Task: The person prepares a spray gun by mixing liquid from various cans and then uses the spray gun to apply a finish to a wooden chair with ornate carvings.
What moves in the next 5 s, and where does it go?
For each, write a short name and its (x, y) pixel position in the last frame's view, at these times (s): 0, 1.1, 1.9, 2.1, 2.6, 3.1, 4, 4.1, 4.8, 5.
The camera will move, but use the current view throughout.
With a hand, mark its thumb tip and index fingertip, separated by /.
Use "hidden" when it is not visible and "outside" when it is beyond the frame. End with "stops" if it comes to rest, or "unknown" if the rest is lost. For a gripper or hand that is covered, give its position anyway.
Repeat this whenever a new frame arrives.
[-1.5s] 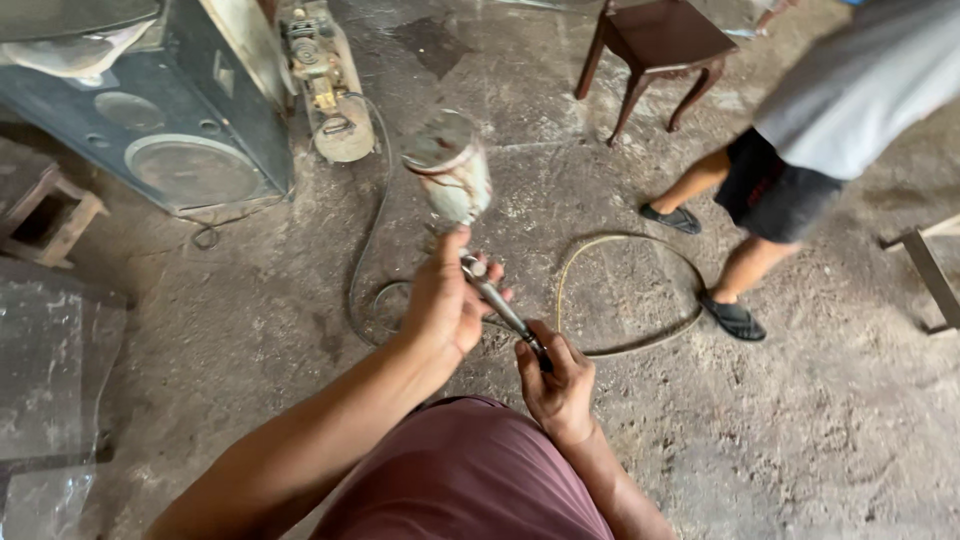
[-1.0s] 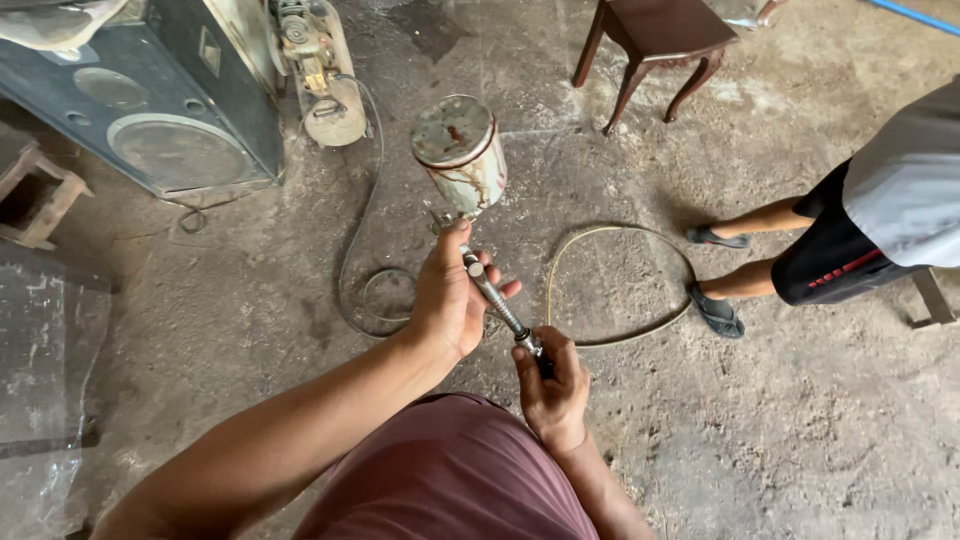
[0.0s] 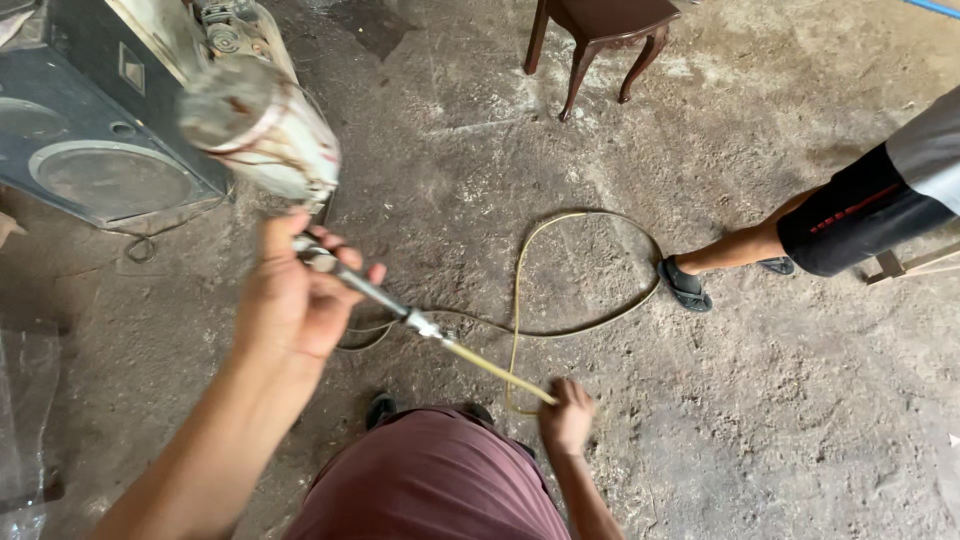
metal spray gun with paint cup: (293, 187) (218, 156) (403, 100) (435, 72) (483, 32) (504, 90) (474, 137) (470, 139) (459, 121) (465, 105)
long yellow air hose: (513, 375) (417, 412) (469, 245) (498, 204) (563, 129) hidden hidden hidden hidden hidden
carved dark brown wooden chair: (607, 23) (607, 23) (607, 23) (607, 23) (607, 23) (607, 23) outside outside outside outside
left hand: (308, 211)/(314, 238) (224, 175)/(230, 198) (406, 116)/(414, 131) (435, 89)/(441, 103) (489, 44)/(491, 56) (510, 94)/(511, 102) (484, 144)/(483, 151) (480, 147)/(480, 154) (465, 129)/(463, 138) (470, 113)/(468, 121)
right hand: (553, 390)/(548, 393) (488, 533)/(500, 533) (535, 369)/(547, 371) (566, 284)/(579, 286) (600, 159)/(589, 172) (623, 112)/(599, 124) (628, 82)/(615, 76) (625, 85)/(613, 79) (609, 139)/(591, 135) (597, 154)/(578, 165)

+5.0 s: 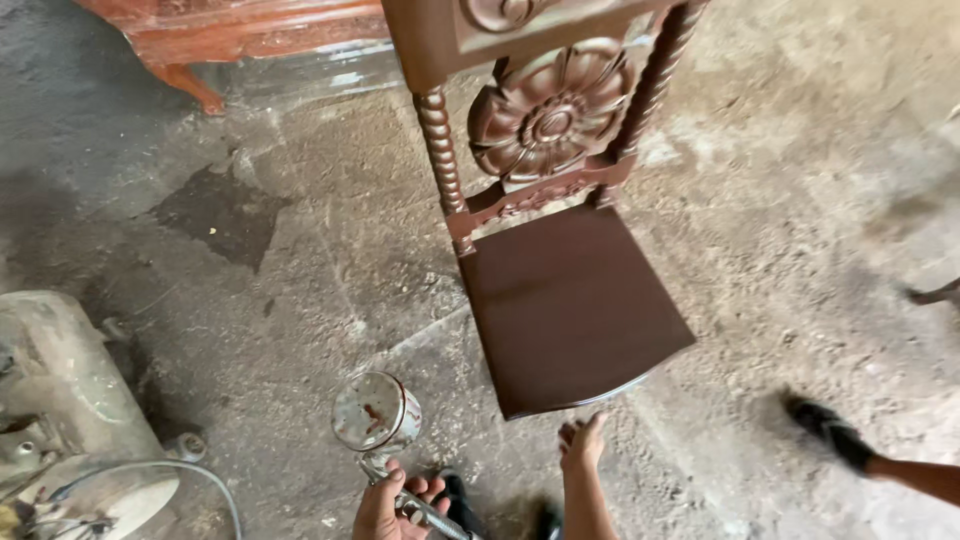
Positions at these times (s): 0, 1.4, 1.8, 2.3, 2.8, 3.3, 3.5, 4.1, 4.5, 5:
metal spray gun with paint cup: (382, 447) outside outside outside hidden hidden hidden outside outside (389, 429)
left hand: (396, 477)/(395, 469) outside outside outside outside unknown
right hand: (601, 408)/(574, 413) outside outside outside unknown

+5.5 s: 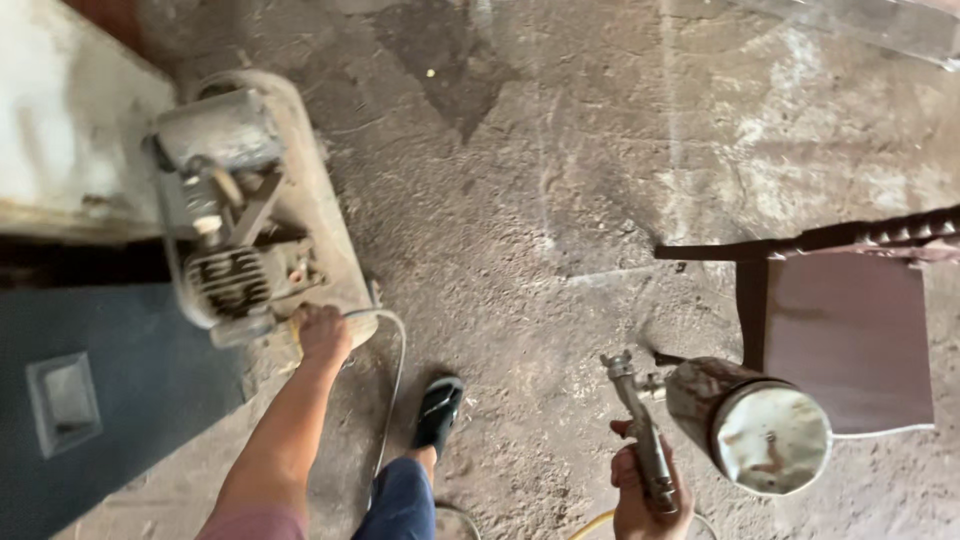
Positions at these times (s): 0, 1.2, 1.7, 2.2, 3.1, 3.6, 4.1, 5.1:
metal spray gun with paint cup: (698, 413) outside outside outside outside outside outside outside
long yellow air hose: (593, 523) outside outside outside outside outside outside outside
left hand: (342, 321)/(328, 299) outside outside outside outside outside outside outside
right hand: (629, 456)/(635, 429) outside outside outside outside outside outside outside

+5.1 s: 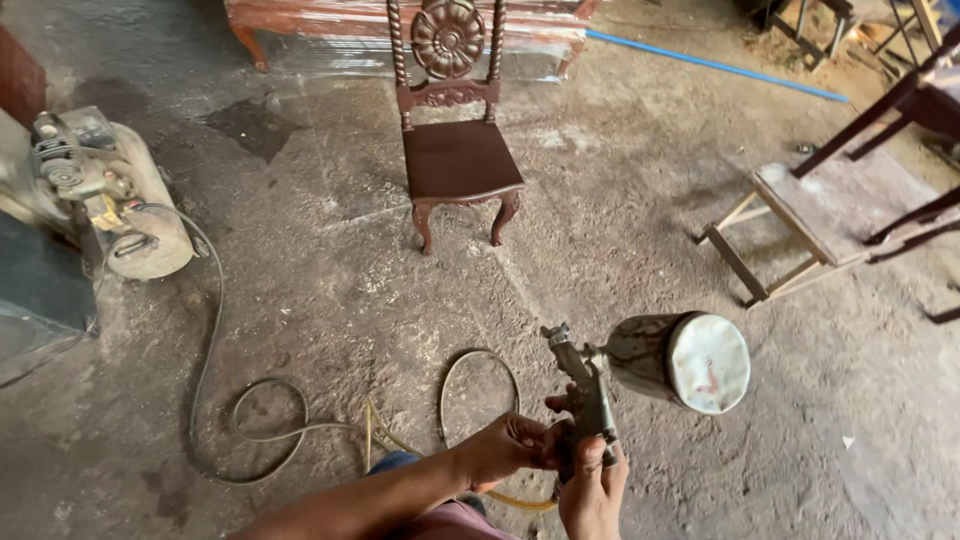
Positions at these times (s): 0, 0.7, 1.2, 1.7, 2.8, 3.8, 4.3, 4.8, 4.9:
metal spray gun with paint cup: (638, 368) (549, 136) outside (542, 31) (511, 36) (484, 22) (496, 20) (542, 22) (531, 18)
long yellow air hose: (413, 447) (480, 267) (462, 183) (432, 153) (438, 130) (433, 129) (441, 130) (450, 117) (450, 119)
left hand: (555, 461)/(552, 461) (499, 240)/(519, 230) (409, 260)/(409, 265) (349, 219)/(341, 221) (387, 156)/(378, 153) (388, 153)/(378, 150) (395, 158)/(387, 154) (404, 139)/(396, 144) (402, 139)/(394, 144)
right hand: (595, 438)/(565, 394) (516, 168)/(499, 184) (540, 23)/(527, 47) (520, 50)/(516, 66) (494, 55)/(494, 73) (472, 43)/(472, 61) (483, 40)/(484, 62) (517, 38)/(519, 57) (511, 37)/(512, 56)

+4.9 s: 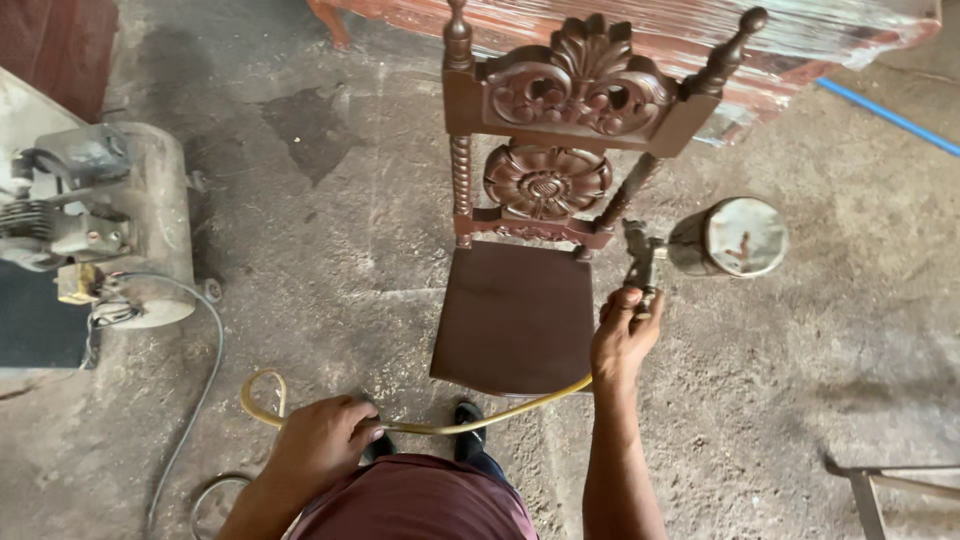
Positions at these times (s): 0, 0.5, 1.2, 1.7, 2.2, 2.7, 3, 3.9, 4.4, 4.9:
metal spray gun with paint cup: (687, 249) (562, 187) (553, 187) (592, 155) (536, 174) (554, 137) (590, 120) (676, 137) (618, 210) (720, 237)
long yellow air hose: (465, 428) (451, 426) (456, 424) (444, 402) (457, 413) (449, 399) (454, 400) (462, 402) (461, 420) (469, 413)
right hand: (632, 285)/(627, 288) (531, 257)/(543, 247) (533, 259)/(545, 252) (546, 236)/(556, 227) (516, 244)/(531, 232) (519, 218)/(542, 187) (542, 215)/(582, 172) (617, 219)/(607, 207) (577, 269)/(577, 267) (652, 270)/(646, 276)

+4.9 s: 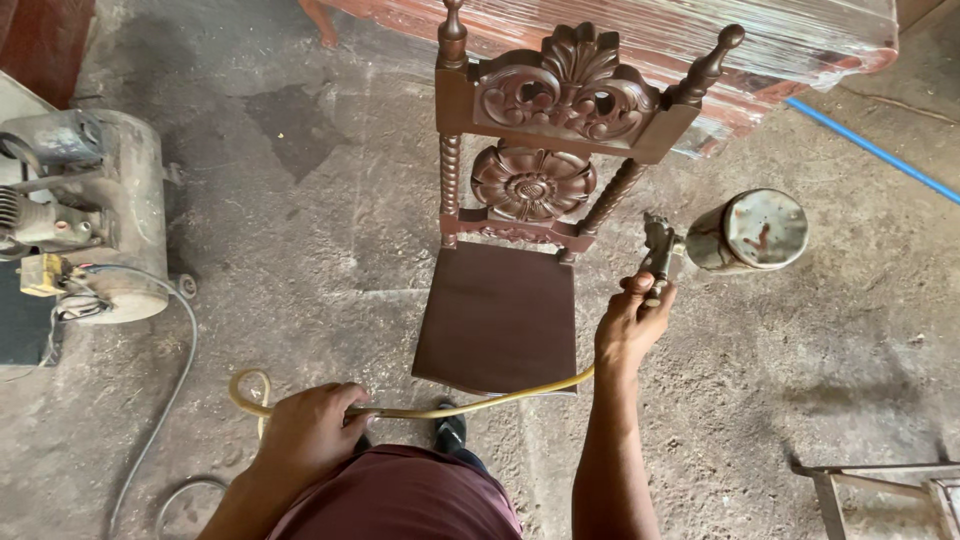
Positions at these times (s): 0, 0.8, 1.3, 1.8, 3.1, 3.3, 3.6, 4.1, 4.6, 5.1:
metal spray gun with paint cup: (708, 243) (588, 201) (710, 228) (574, 185) (749, 222) (725, 233) (693, 245) (762, 228) (683, 250) (743, 226)
long yellow air hose: (462, 409) (440, 420) (457, 406) (436, 416) (474, 407) (487, 421) (487, 436) (496, 415) (494, 436) (501, 413)
left hand: (370, 418)/(363, 401) (365, 424)/(356, 408) (367, 418)/(359, 399) (362, 423)/(354, 407) (378, 416)/(369, 398) (388, 414)/(380, 394) (390, 419)/(380, 400) (393, 415)/(385, 398) (397, 421)/(395, 407) (398, 412)/(394, 402)
right hand: (644, 273)/(637, 279) (545, 264)/(549, 263) (641, 262)/(636, 266) (537, 254)/(544, 247) (670, 271)/(662, 270) (666, 281)/(659, 282) (650, 289)/(641, 298) (691, 281)/(683, 283) (642, 288)/(637, 299) (679, 280)/(670, 281)

